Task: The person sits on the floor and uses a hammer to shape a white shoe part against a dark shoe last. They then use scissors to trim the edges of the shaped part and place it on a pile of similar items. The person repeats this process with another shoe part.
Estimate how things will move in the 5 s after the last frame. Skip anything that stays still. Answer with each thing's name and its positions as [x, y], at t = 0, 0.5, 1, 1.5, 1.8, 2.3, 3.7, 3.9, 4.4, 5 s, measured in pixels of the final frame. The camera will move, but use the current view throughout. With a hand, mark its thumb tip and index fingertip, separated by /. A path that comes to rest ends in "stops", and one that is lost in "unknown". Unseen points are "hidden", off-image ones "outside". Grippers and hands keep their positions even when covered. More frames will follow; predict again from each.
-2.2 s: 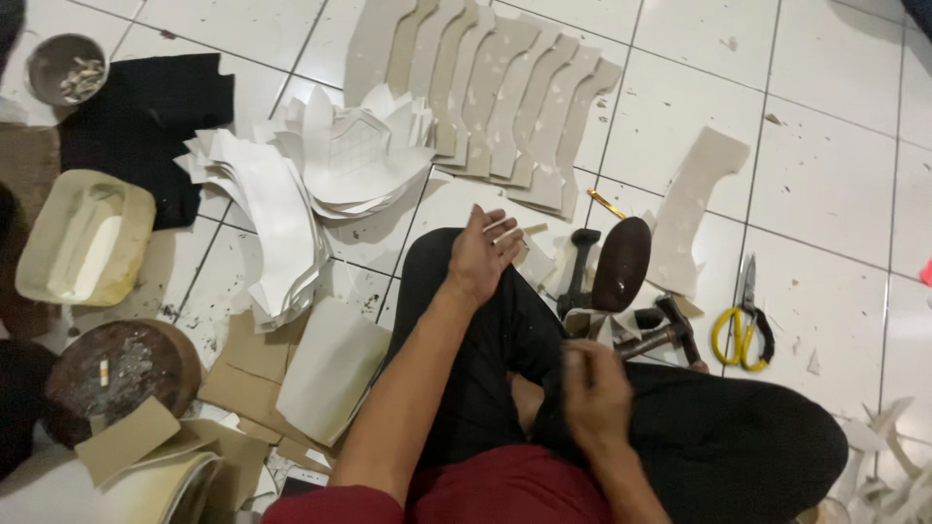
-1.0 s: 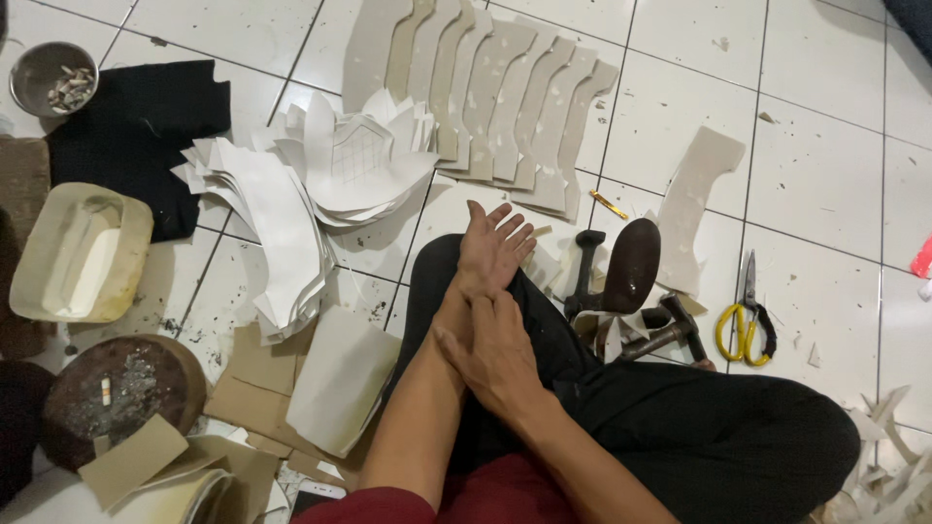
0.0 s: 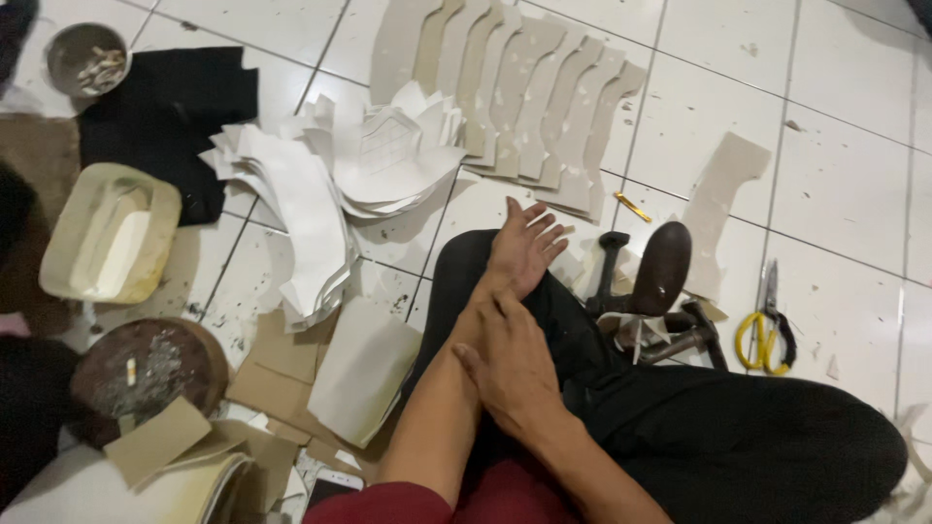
tan cardboard piece with white shoe part glued on: [558, 112] [558, 112] [558, 112] [558, 112] [558, 112] [562, 108] [597, 130] [594, 131] [658, 123] [712, 172]
curved grey cardboard piece: [517, 93] [517, 93] [517, 93] [517, 93] [517, 93] [520, 88] [548, 112] stops
curved grey cardboard piece: [539, 103] [539, 103] [539, 103] [539, 103] [539, 103] [540, 100] [576, 116] stops
curved grey cardboard piece: [581, 124] [581, 124] [581, 124] [581, 124] [581, 124] [585, 119] [621, 138] stops
curved grey cardboard piece: [601, 135] [601, 135] [601, 135] [601, 135] [601, 135] [608, 126] [671, 141] stops
left hand: [509, 202]/[546, 206] [519, 198]/[552, 206] [561, 204]/[572, 214] [584, 211]/[581, 215] [592, 214]/[580, 213] [589, 202]/[566, 177] [600, 218]/[600, 191] [601, 212]/[590, 190] [599, 213]/[568, 186] [580, 190]/[571, 175]
right hand: [459, 345]/[481, 303] [473, 350]/[490, 309] [653, 355]/[647, 352] [724, 256]/[734, 251] [696, 218]/[694, 216] [614, 152]/[614, 151] [615, 141]/[616, 148] [604, 145]/[603, 153] [700, 87]/[700, 83] [770, 160]/[775, 123]

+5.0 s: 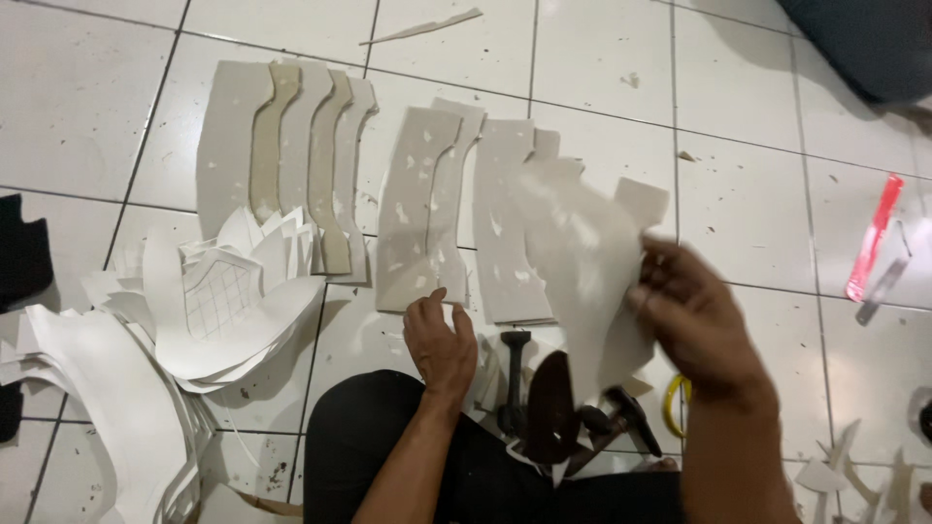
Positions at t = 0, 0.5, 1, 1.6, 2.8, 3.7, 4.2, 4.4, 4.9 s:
tan cardboard piece with white shoe part glued on: [590, 277] [462, 471] [392, 423] [487, 470] [454, 445] [442, 446] stops
dark metal hammer: [612, 429] [612, 429] [617, 426] [642, 394] [609, 440] [614, 442] [608, 430] [585, 442] [590, 431]
left hand: [455, 310]/[443, 291] [464, 429]/[518, 394] [393, 492]/[399, 432] [539, 496]/[537, 432] [563, 426]/[564, 420] [555, 422]/[566, 413] [552, 423]/[557, 422] [557, 428]/[565, 423] [561, 433]/[545, 443]
right hand: [635, 299]/[635, 245] outside [663, 429]/[655, 444] [650, 400]/[678, 396] [609, 484]/[634, 439] [613, 483]/[634, 440] [611, 474]/[634, 433] [596, 483]/[614, 436] [592, 488]/[612, 433]

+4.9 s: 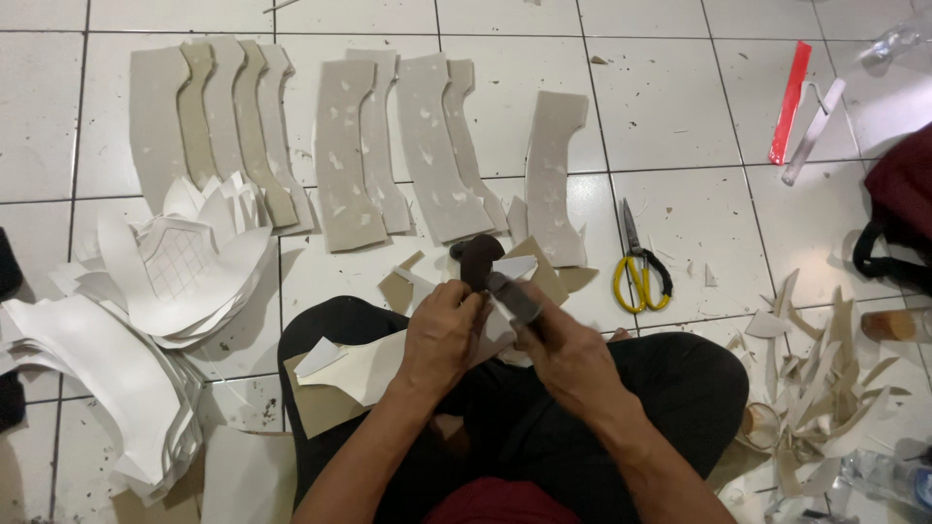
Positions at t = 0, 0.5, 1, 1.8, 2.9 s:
tan cardboard piece with white shoe part glued on: [399, 352] [421, 347] [469, 329] [475, 332] [489, 324]
dark metal hammer: [518, 301] [527, 275] [512, 294] [516, 290] [528, 283]
left hand: [486, 302]/[474, 313] [493, 273]/[495, 272] [487, 286]/[477, 294] [483, 298]/[470, 307] [489, 282]/[484, 286]
right hand: [514, 334]/[522, 286] [520, 303]/[536, 259] [519, 328]/[521, 267] [505, 320]/[514, 274] [505, 311]/[520, 264]

